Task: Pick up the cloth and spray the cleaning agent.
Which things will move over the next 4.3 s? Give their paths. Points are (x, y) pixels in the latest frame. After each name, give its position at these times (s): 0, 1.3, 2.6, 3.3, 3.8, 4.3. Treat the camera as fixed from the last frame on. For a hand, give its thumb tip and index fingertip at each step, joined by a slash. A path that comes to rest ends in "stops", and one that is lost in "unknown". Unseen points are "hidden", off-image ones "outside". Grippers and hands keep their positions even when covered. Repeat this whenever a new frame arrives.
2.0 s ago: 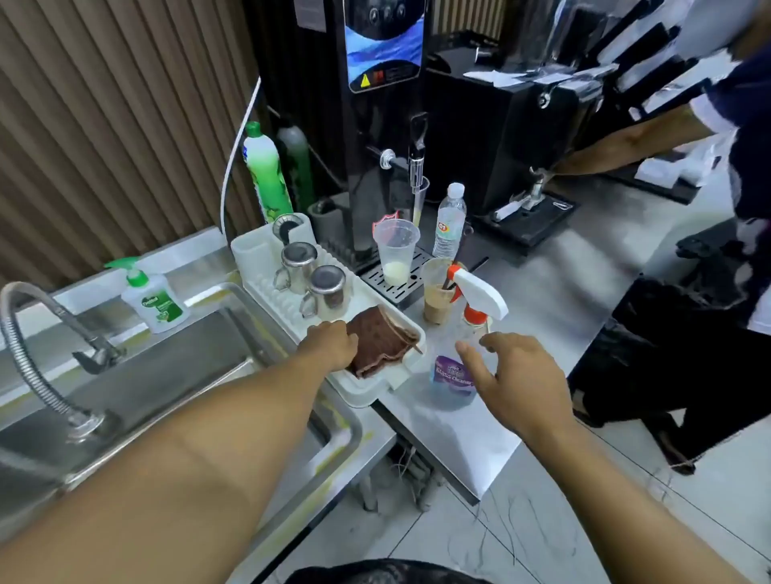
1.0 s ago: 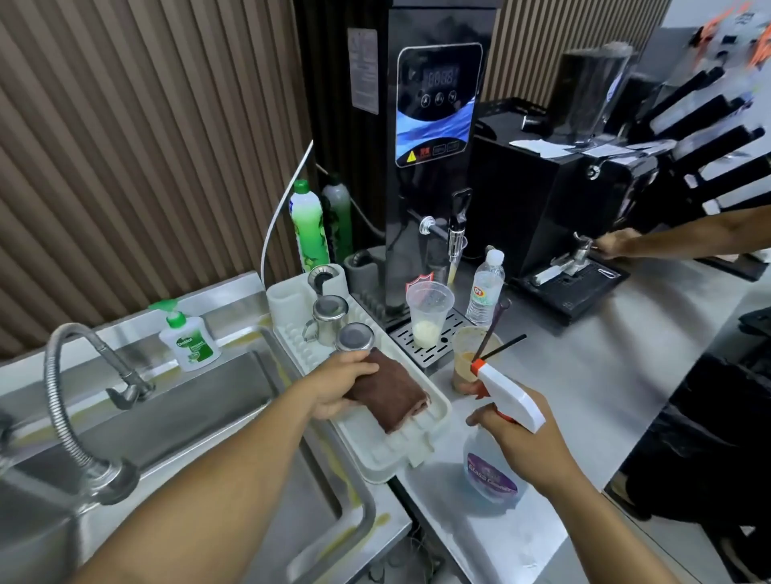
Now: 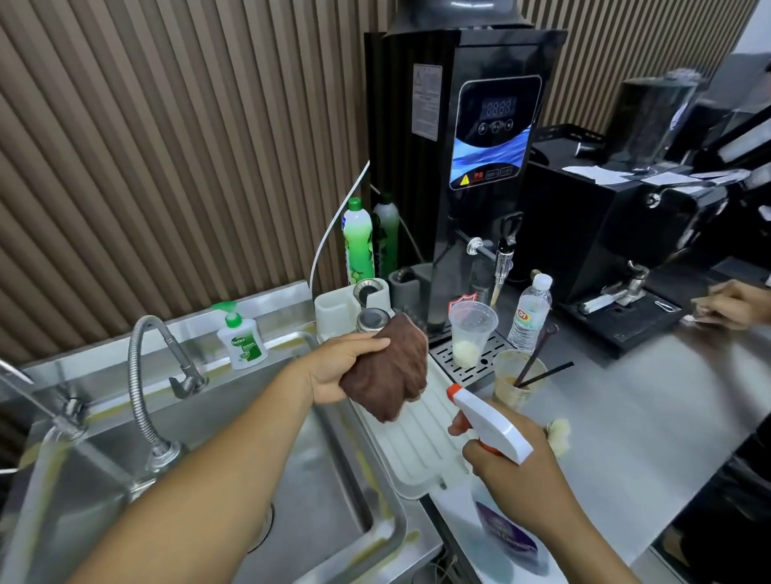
brown cloth: (388, 370) (385, 375) (394, 361) (400, 356) (400, 356) (394, 370)
spray bottle with white and orange trigger: (506, 494) (503, 500) (531, 509) (523, 518) (540, 503) (529, 501)
left hand: (389, 344)/(399, 347) (383, 342)/(399, 354) (386, 330)/(403, 340) (393, 324)/(410, 332) (393, 324)/(410, 333) (392, 340)/(406, 347)
right hand: (472, 453)/(449, 421) (468, 454)/(451, 440) (494, 455)/(487, 449) (482, 471)/(476, 469) (507, 455)/(502, 446) (512, 456)/(518, 429)

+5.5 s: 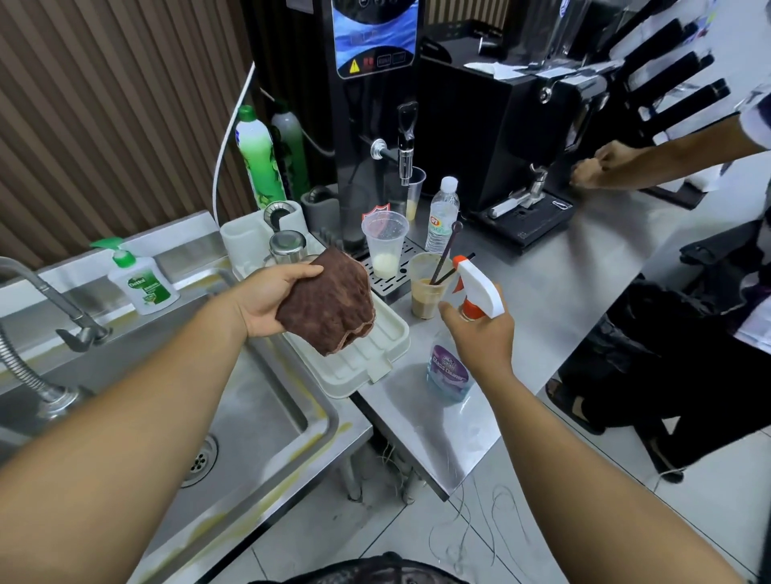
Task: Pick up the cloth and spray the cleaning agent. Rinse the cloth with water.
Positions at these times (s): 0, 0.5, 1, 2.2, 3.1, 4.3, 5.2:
brown cloth: (329, 302) (303, 313) (219, 387) outside outside outside outside
flexible metal faucet hose: (6, 283) (6, 283) (6, 283) outside (68, 251) (102, 232) (107, 244)
left hand: (323, 272)/(342, 275) (300, 281)/(316, 281) (231, 341)/(248, 352) outside outside outside outside
right hand: (444, 303)/(467, 286) (454, 375)/(459, 378) (257, 311)/(258, 335) outside/(5, 356) (127, 320)/(140, 317) (173, 263)/(183, 256) (53, 341)/(86, 320)

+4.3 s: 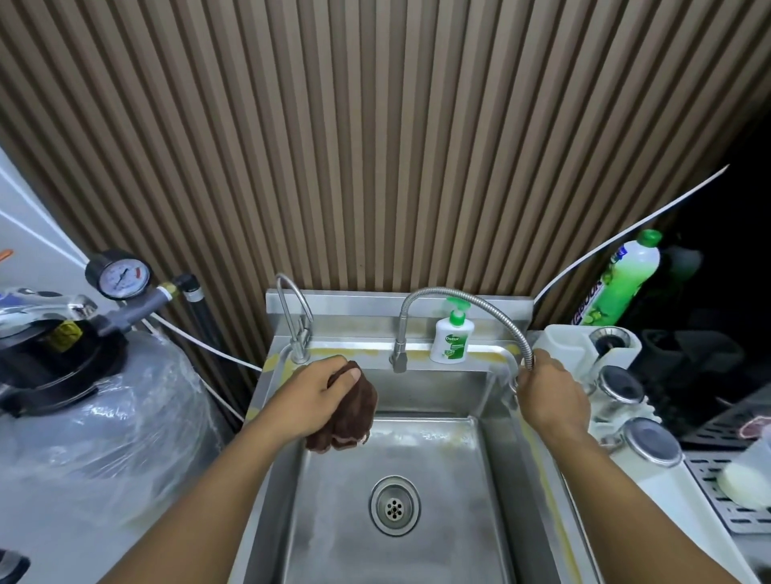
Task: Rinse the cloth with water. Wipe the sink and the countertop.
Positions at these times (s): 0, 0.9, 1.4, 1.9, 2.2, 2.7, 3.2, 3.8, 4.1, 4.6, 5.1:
brown cloth: (349, 413) (338, 397) (330, 378) (322, 342) (296, 303) (335, 308) (302, 291) (334, 302) (374, 306) (338, 309) (348, 303)
left hand: (358, 369)/(348, 389) (326, 384)/(340, 386) (321, 375)/(327, 371) (320, 339)/(325, 340) (300, 300)/(292, 299) (354, 316)/(339, 298) (314, 292)/(290, 291) (354, 314)/(330, 294) (383, 328)/(387, 296) (353, 332)/(346, 300) (365, 320)/(361, 291)
right hand: (528, 368)/(535, 361) (390, 364)/(410, 354) (390, 351)/(400, 346) stops

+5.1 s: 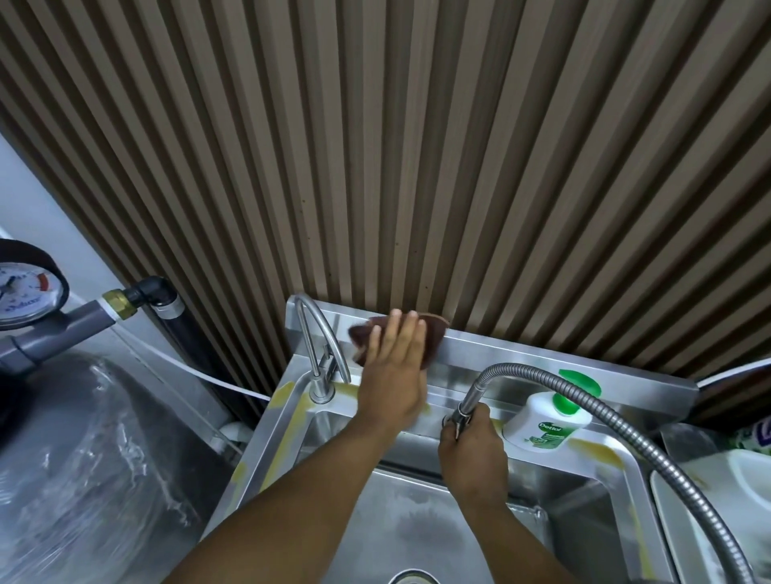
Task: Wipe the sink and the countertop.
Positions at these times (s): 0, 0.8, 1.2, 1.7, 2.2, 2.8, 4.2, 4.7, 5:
brown cloth: (398, 337) (361, 392) (405, 381) (361, 369) (413, 392) (373, 396) (402, 399) (362, 396) (411, 398)
left hand: (418, 368)/(419, 322) (344, 379)/(361, 377) (397, 363)/(406, 365) (383, 388)/(373, 359) (441, 433)/(444, 397) (385, 426)/(392, 391) (395, 440)/(424, 394) (368, 425)/(376, 373) (428, 438)/(445, 406)

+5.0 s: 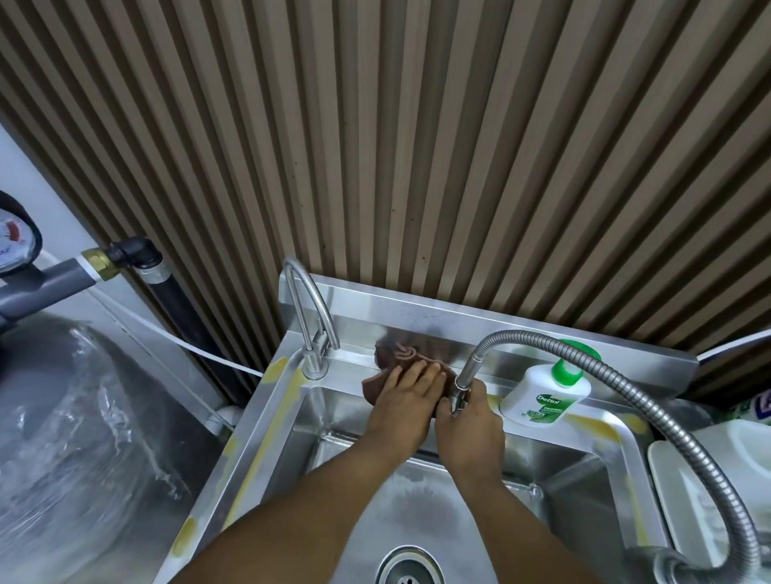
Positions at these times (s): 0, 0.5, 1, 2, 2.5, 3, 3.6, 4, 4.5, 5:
brown cloth: (407, 374) (402, 378) (362, 374) (399, 385) (364, 475) (385, 407) (353, 405) (266, 394) (289, 342) (277, 369)
left hand: (424, 414)/(442, 382) (395, 402)/(432, 367) (371, 409)/(371, 352) (410, 429)/(421, 395) (350, 462)/(364, 454) (368, 402)/(356, 393) (348, 403)/(344, 392) (267, 410)/(273, 376) (308, 368)/(306, 334) (314, 409)/(297, 375)
right hand: (448, 398)/(457, 388) (447, 399)/(457, 393) (448, 395)/(457, 390) (448, 400)/(457, 395) (446, 396)/(455, 397) (446, 397)/(455, 397) (448, 393)/(456, 395) (436, 402)/(465, 398) (354, 420)/(385, 363) (349, 455)/(371, 370)

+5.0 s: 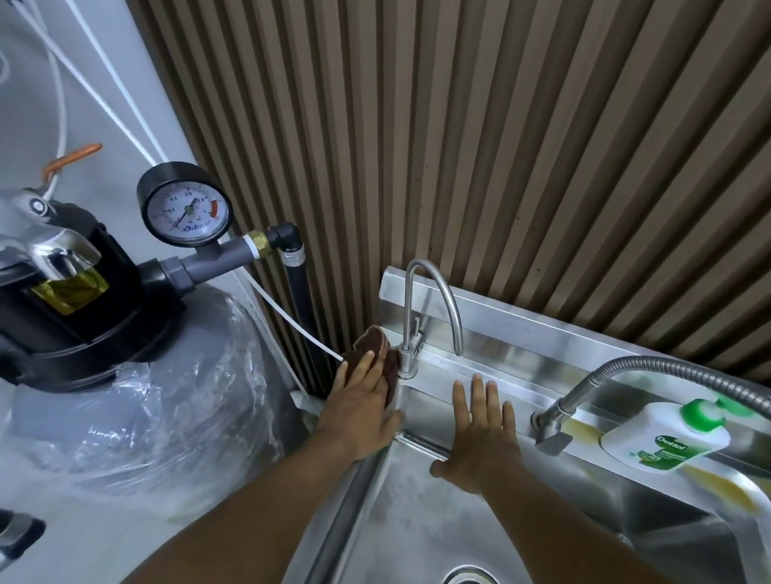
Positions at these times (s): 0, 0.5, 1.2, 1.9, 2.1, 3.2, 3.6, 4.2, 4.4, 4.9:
brown cloth: (370, 361) (380, 345) (376, 383) (366, 394) (375, 367) (387, 358) (370, 396) (357, 417) (375, 384) (327, 477)
left hand: (403, 406)/(386, 370) (408, 391)/(398, 344) (392, 418)/(390, 377) (396, 432)/(379, 386) (415, 411)/(386, 360) (419, 427)/(386, 340) (412, 477)/(379, 387) (409, 491)/(365, 402) (422, 456)/(377, 369) (383, 572)/(334, 456)
right hand: (431, 458)/(461, 377) (431, 468)/(458, 378) (428, 463)/(458, 379) (428, 459)/(457, 379) (431, 460)/(458, 379) (453, 463)/(459, 382) stops

